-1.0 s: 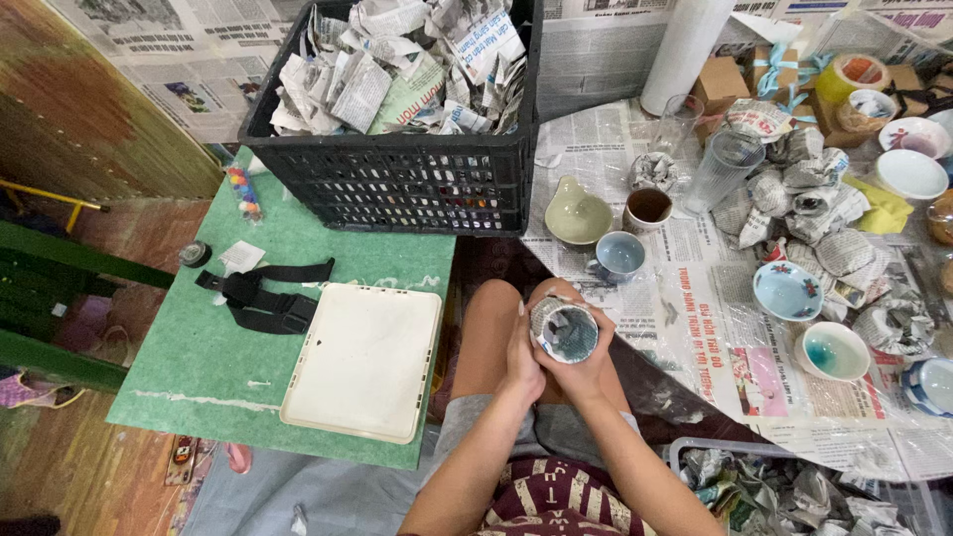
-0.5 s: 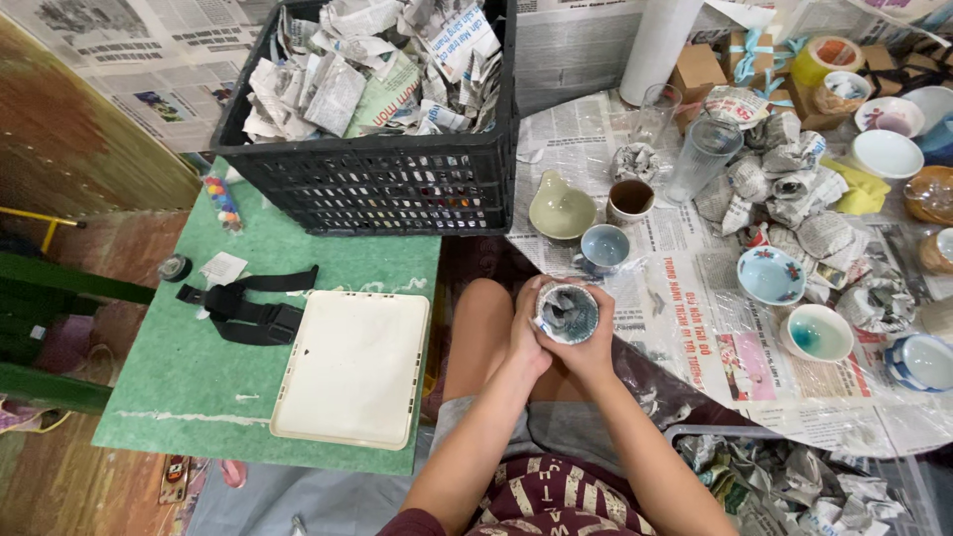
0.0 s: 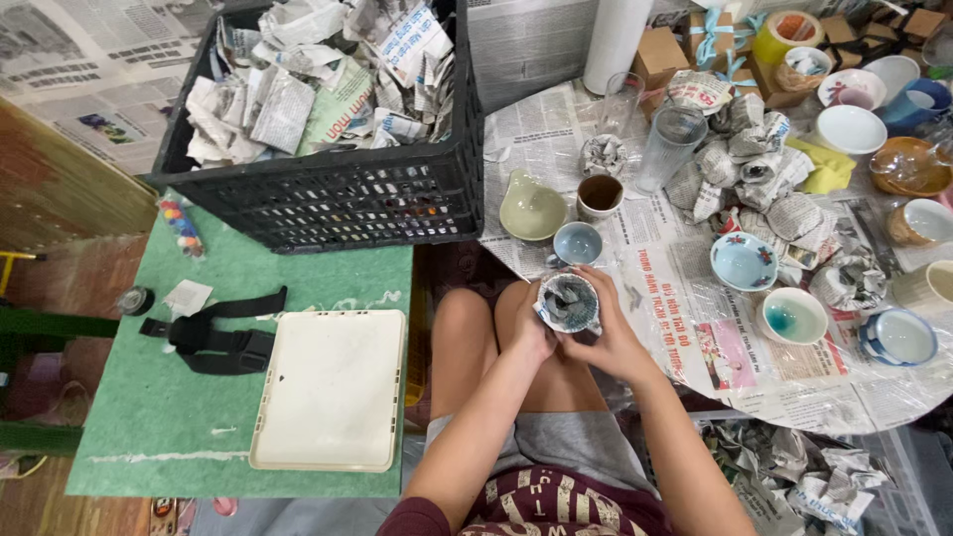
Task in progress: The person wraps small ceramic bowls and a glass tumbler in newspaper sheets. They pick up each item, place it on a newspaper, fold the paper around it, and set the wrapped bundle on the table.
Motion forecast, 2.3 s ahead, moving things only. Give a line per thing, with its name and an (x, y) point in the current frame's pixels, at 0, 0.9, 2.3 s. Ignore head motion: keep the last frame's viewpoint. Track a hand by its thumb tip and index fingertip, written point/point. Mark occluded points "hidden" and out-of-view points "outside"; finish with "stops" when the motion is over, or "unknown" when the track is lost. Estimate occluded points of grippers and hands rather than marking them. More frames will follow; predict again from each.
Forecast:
newspaper-wrapped cup: (567, 302) (639, 309) (859, 402)
left hand: (538, 278)/(558, 276) (609, 285)/(617, 270) (831, 372)/(828, 358)
right hand: (559, 340)/(578, 271) (628, 336)/(645, 267) (850, 389)/(893, 397)

